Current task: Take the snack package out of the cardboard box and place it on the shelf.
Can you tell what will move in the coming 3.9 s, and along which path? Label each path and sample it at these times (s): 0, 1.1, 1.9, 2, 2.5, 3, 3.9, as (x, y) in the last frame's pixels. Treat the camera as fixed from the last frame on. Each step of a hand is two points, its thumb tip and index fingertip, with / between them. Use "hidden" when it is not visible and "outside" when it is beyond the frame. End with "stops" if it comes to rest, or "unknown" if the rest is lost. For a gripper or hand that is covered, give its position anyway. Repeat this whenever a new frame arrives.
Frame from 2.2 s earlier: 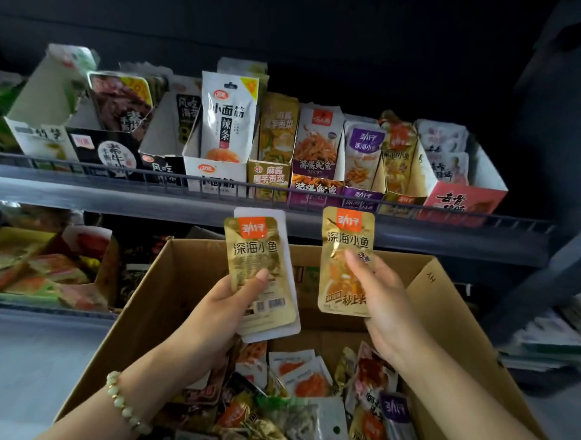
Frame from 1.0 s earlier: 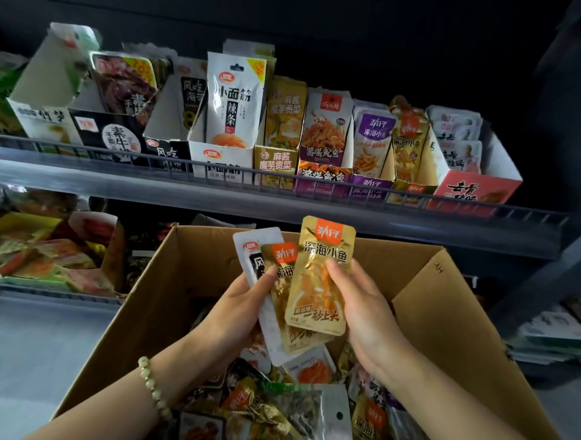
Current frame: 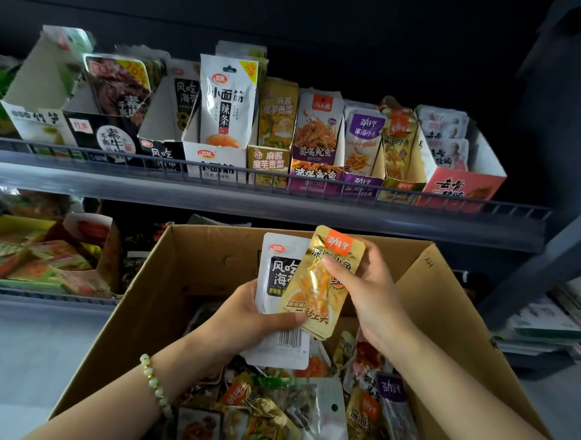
gold fish snack packet: (321, 282) (420, 190) (406, 149) (404, 149) (402, 145) stops
white kelp snack packet: (275, 301) (336, 201) (329, 142) (326, 145) (324, 155) (324, 153) (245, 133)
left hand: (306, 319)/(303, 297) (367, 201)/(363, 198) (357, 139)/(353, 136) (355, 140)/(349, 139) (349, 148)/(346, 147) (347, 144)/(348, 143) (244, 140)/(248, 146)
right hand: (321, 259)/(336, 242) (439, 183)/(421, 171) (397, 153)/(393, 124) (397, 155)/(391, 117) (394, 147)/(394, 107) (400, 141)/(401, 101) (273, 96)/(253, 92)

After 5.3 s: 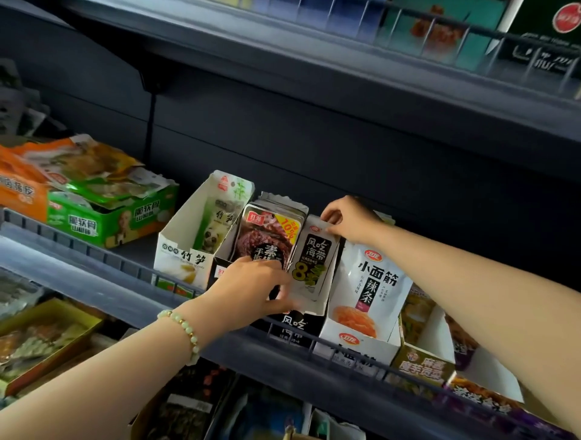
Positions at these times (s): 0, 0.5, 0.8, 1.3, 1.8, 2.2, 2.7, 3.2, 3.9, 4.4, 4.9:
left hand: (301, 299)/(286, 293) (306, 304)/(290, 290) outside/(313, 358) outside outside outside outside outside outside outside outside
right hand: (327, 230)/(321, 221) (333, 226)/(329, 207) (367, 387)/(347, 325) outside outside outside outside outside outside outside outside

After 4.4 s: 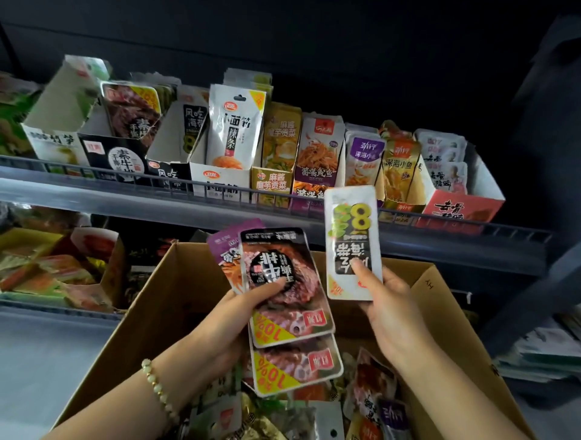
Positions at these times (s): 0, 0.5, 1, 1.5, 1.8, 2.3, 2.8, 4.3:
white kelp snack packet: (352, 243) (311, 284) (289, 267) (253, 126) (183, 71) (173, 122) (180, 128) (183, 131)
black vegetarian steak packets: (289, 308) (252, 285) (236, 269) (108, 200) (41, 186) (26, 178) (57, 181) (81, 180)
purple and white squid packets: (231, 256) (198, 247) (178, 241) (29, 188) outside outside outside outside
left hand: (290, 285)/(292, 280) (256, 249)/(267, 256) (252, 248)/(254, 242) (114, 181)/(120, 176) (56, 167)/(62, 167) (35, 157)/(53, 157) (63, 162)/(74, 161) (56, 162)/(54, 155)
right hand: (350, 262)/(344, 255) (320, 292)/(310, 289) (316, 281)/(311, 267) (294, 125)/(292, 121) (217, 60)/(216, 58) (187, 96)/(189, 93) (201, 88)/(188, 87) (110, 200)/(134, 197)

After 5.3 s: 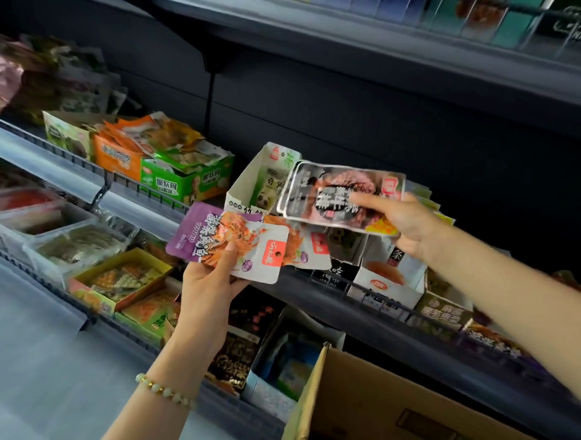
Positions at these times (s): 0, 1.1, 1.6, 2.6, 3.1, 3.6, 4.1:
black vegetarian steak packets: (342, 198) (306, 202) stops
purple and white squid packets: (236, 243) (224, 235) (392, 323) outside outside (522, 283) (491, 296)
left hand: (231, 242)/(241, 239) (219, 233)/(224, 228) (408, 325)/(386, 299) outside outside/(563, 367) (497, 330)/(477, 317) (489, 326)/(474, 320)
right hand: (347, 201)/(353, 195) (319, 182)/(324, 168) (405, 337)/(402, 315) outside outside (521, 287)/(538, 279) (481, 295)/(475, 254)

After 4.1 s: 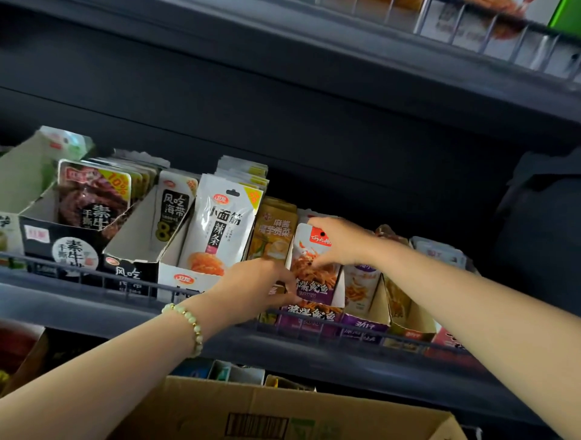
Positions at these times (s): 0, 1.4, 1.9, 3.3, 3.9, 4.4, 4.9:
green and clear bamboo shoot packets: hidden outside outside outside (262, 438) outside outside
left hand: (302, 297)/(294, 294) outside outside outside outside outside outside
right hand: (308, 266)/(304, 226) outside outside (441, 432)/(393, 412) (420, 436)/(398, 418) outside outside

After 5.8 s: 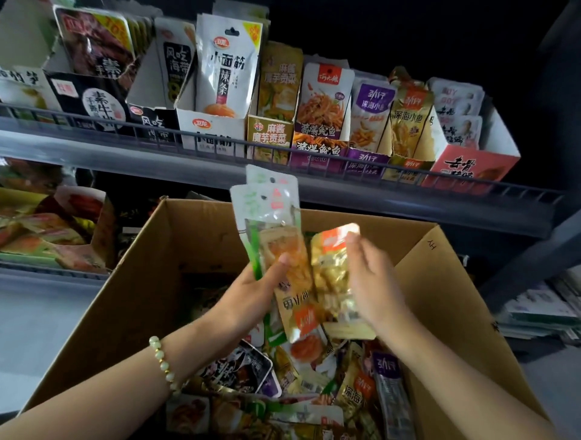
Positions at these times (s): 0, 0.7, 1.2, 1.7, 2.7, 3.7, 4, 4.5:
green and clear bamboo shoot packets: (266, 236) (228, 214) (287, 267) (280, 261) (279, 205) (322, 131) (323, 139) (334, 130)
gold fish snack packet: (340, 281) (324, 286) (360, 276) (343, 262) (366, 223) (416, 129) (413, 125) (445, 73)
gold fish snack packet: (290, 283) (273, 259) (321, 305) (320, 247) (351, 222) hidden hidden hidden
left hand: (288, 253)/(301, 257) (266, 236)/(274, 233) (304, 293)/(308, 287) (305, 281)/(315, 277) (304, 226)/(310, 214) (348, 142)/(341, 137) (345, 148)/(339, 143) (357, 157)/(348, 142)
right hand: (349, 230)/(329, 259) (308, 270)/(299, 265) (338, 279)/(334, 248) (343, 241)/(338, 239) (391, 211)/(375, 194) (408, 135)/(404, 95) (406, 127)/(401, 87) (383, 85)/(377, 79)

